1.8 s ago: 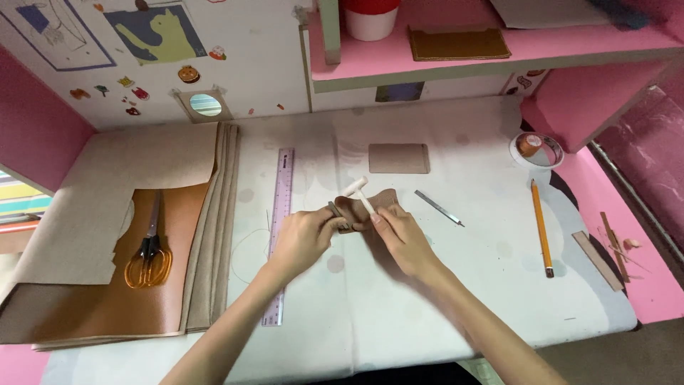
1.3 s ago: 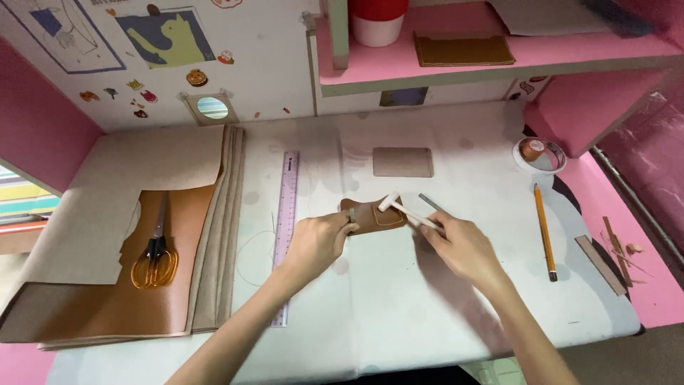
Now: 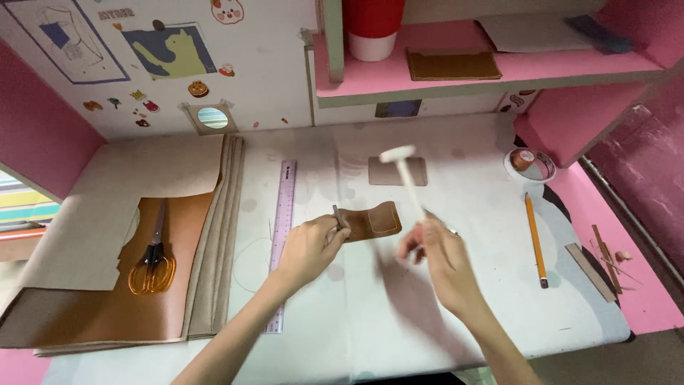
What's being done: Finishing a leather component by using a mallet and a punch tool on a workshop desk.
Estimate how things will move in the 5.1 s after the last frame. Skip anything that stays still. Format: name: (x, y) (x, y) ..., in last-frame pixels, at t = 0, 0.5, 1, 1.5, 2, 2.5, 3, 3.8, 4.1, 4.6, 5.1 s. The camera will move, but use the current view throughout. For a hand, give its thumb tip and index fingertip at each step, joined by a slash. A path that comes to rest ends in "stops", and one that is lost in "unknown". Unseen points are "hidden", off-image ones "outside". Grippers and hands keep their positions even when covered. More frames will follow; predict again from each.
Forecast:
white mallet: (409, 184) (360, 204) (382, 195) (407, 196) (387, 249) (449, 217) (396, 237) (455, 222) (542, 228) (394, 246) (440, 254)
metal punch tool: (339, 216) (342, 219) (353, 227) (356, 234) (358, 234) (360, 234) (362, 235) stops
stitched brown leather piece: (370, 222) (371, 222) (372, 225) (380, 229) stops
left hand: (345, 232)/(333, 244) (346, 233)/(337, 246) (357, 238)/(351, 242) (363, 245)/(357, 249) (354, 244)/(356, 240) (355, 242)/(356, 247) (358, 244)/(354, 244) (358, 246)/(352, 252) stops
right hand: (429, 222)/(405, 251) (385, 227)/(380, 249) (402, 212)/(399, 231) (430, 216)/(420, 237) (433, 270)/(442, 297) (460, 280)/(449, 284) (436, 277)/(444, 294) (464, 279)/(456, 300) (487, 292)/(490, 314) (435, 298)/(438, 292) (443, 298)/(442, 295)

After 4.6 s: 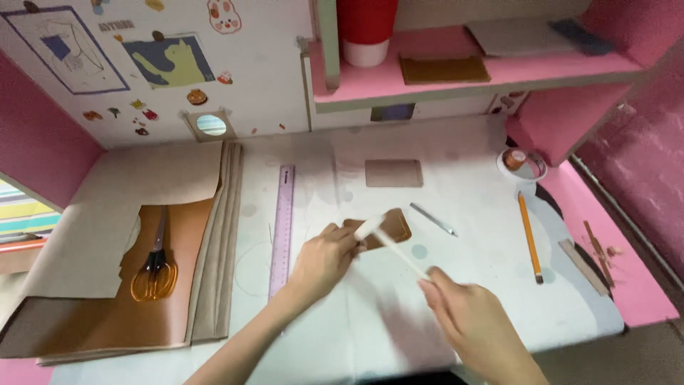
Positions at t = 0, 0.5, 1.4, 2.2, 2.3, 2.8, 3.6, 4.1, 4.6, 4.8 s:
white mallet: (392, 246) (437, 252) (454, 240) (382, 252) (412, 245) (386, 259) (411, 247) (384, 250) (436, 253) (398, 245)
right hand: (433, 295)/(437, 290) (441, 294)/(440, 292) (455, 290)/(450, 295) (418, 289)/(431, 291) (443, 291)/(446, 294) (428, 295)/(435, 298) (447, 293)/(449, 299) (417, 284)/(433, 291) (454, 281)/(441, 288) (440, 279)/(443, 290)

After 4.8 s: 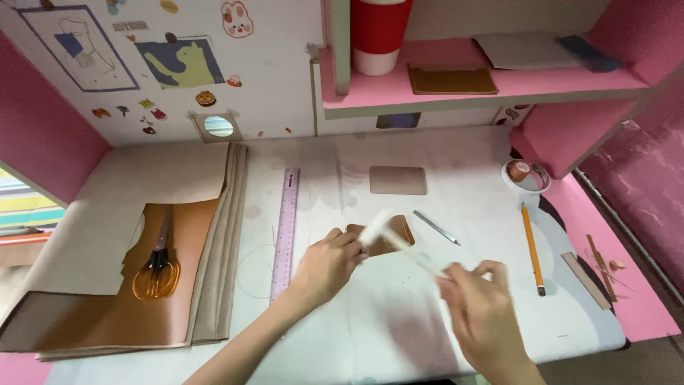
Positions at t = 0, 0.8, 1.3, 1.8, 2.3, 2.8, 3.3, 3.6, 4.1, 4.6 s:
white mallet: (402, 247) (426, 213) (367, 203) (366, 207) (367, 209) (368, 210) (369, 210) (368, 210) (395, 204) (466, 197)
metal punch tool: (363, 243) (361, 240) (351, 236) (342, 227) (342, 227) (344, 229) (349, 232) (353, 234) (372, 233) (368, 232)
left hand: (362, 252)/(352, 256) (364, 248)/(356, 252) (362, 247)/(351, 252) (353, 239)/(352, 242) (354, 239)/(354, 238) (354, 241)/(354, 241) (355, 244)/(350, 250) (358, 244)/(350, 254) (371, 243)/(361, 253) (365, 241)/(356, 247)
right hand: (444, 282)/(446, 292) (452, 242)/(449, 278) (374, 249)/(391, 245) (372, 249)/(390, 242) (376, 248)/(392, 244) (376, 248)/(392, 245) (374, 250)/(391, 246) (372, 251)/(390, 246) (420, 226)/(417, 254) (499, 251)/(503, 293)

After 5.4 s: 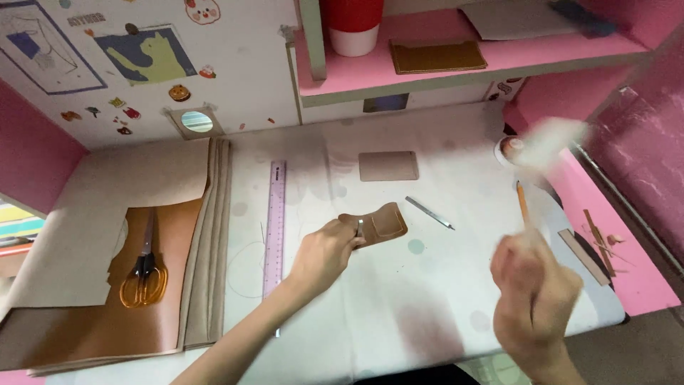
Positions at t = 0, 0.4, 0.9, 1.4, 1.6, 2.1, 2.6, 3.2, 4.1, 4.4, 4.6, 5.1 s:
white mallet: (538, 182) (546, 220) (394, 236) (492, 184) (404, 233) (468, 198) (385, 242) (521, 178) (409, 219) (388, 245) (420, 214) (382, 240)
left hand: (355, 240)/(349, 243) (355, 240)/(350, 245) (359, 241)/(351, 240) (358, 238)/(348, 241) (358, 240)/(350, 241) (359, 240)/(350, 239) (360, 241)/(358, 229) (352, 243)/(352, 243) (358, 239)/(350, 240) (357, 242)/(349, 241) (356, 242)/(343, 250) (359, 243)/(349, 245)
right hand: (506, 262)/(494, 284) (484, 276)/(474, 277) (429, 270)/(438, 280) (478, 250)/(475, 273) (443, 263)/(454, 276) (477, 258)/(468, 267) (424, 271)/(432, 271) (494, 249)/(488, 290) (469, 261)/(444, 282) (442, 267)/(446, 305) (446, 265)/(443, 283) (429, 264)/(430, 267)

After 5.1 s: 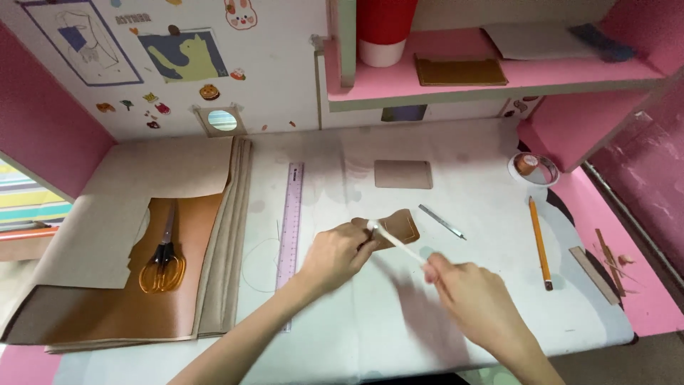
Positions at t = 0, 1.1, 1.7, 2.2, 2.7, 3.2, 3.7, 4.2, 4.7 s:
white mallet: (395, 242) (396, 251) (504, 220) (406, 251) (523, 180) (405, 237) (430, 226) (400, 202) (373, 210)
metal punch tool: (372, 234) hidden (372, 235) (370, 229) (368, 229) (371, 232) (375, 234) (363, 227) (352, 222)
left hand: (372, 244)/(362, 246) (365, 247)/(359, 251) (371, 246)/(359, 250) (369, 246)/(361, 247) (368, 244)/(357, 250) (369, 242)/(358, 249) (367, 245)/(359, 249) (367, 242)/(359, 250) (360, 234)/(358, 240)
right hand: (441, 268)/(441, 271) (443, 277)/(453, 279) (469, 270)/(466, 265) (440, 281)/(453, 279) (515, 259)/(501, 262) (445, 276)/(453, 278) (461, 265)/(465, 278) (398, 244)/(409, 235) (378, 251)/(393, 244)

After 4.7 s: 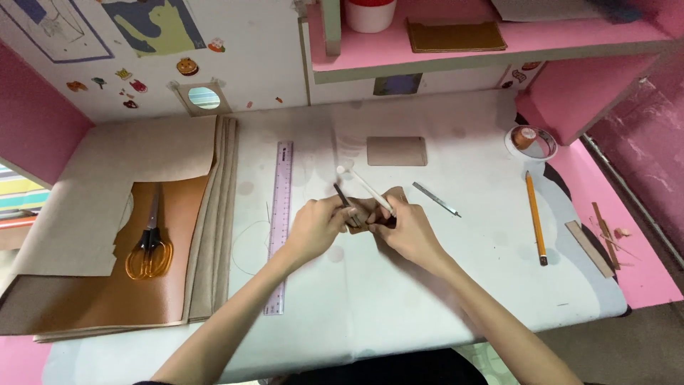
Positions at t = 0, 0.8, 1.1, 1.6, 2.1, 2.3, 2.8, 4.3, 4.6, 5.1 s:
white mallet: (366, 187) (366, 186) (367, 187) (366, 187) (366, 187) (369, 185) (431, 163) (621, 167) (400, 219) (411, 215)
metal punch tool: (344, 200) (344, 199) (345, 200) (349, 202) (357, 208) (356, 209) (365, 209) (367, 211) stops
left hand: (352, 212)/(351, 218) (351, 210)/(354, 216) (352, 212)/(354, 214) (354, 212)/(351, 221) (359, 218)/(348, 231) (359, 219)/(347, 231) (363, 220)/(350, 235) (363, 221)/(356, 225) stops
right hand: (371, 229)/(386, 221) (370, 227)/(387, 221) (373, 228)/(388, 222) (372, 230)/(387, 222) (373, 230)/(388, 222) (378, 221)/(390, 217) (448, 207)/(437, 213) (590, 243)/(585, 289) (439, 257)/(445, 264) (452, 262)/(450, 247)

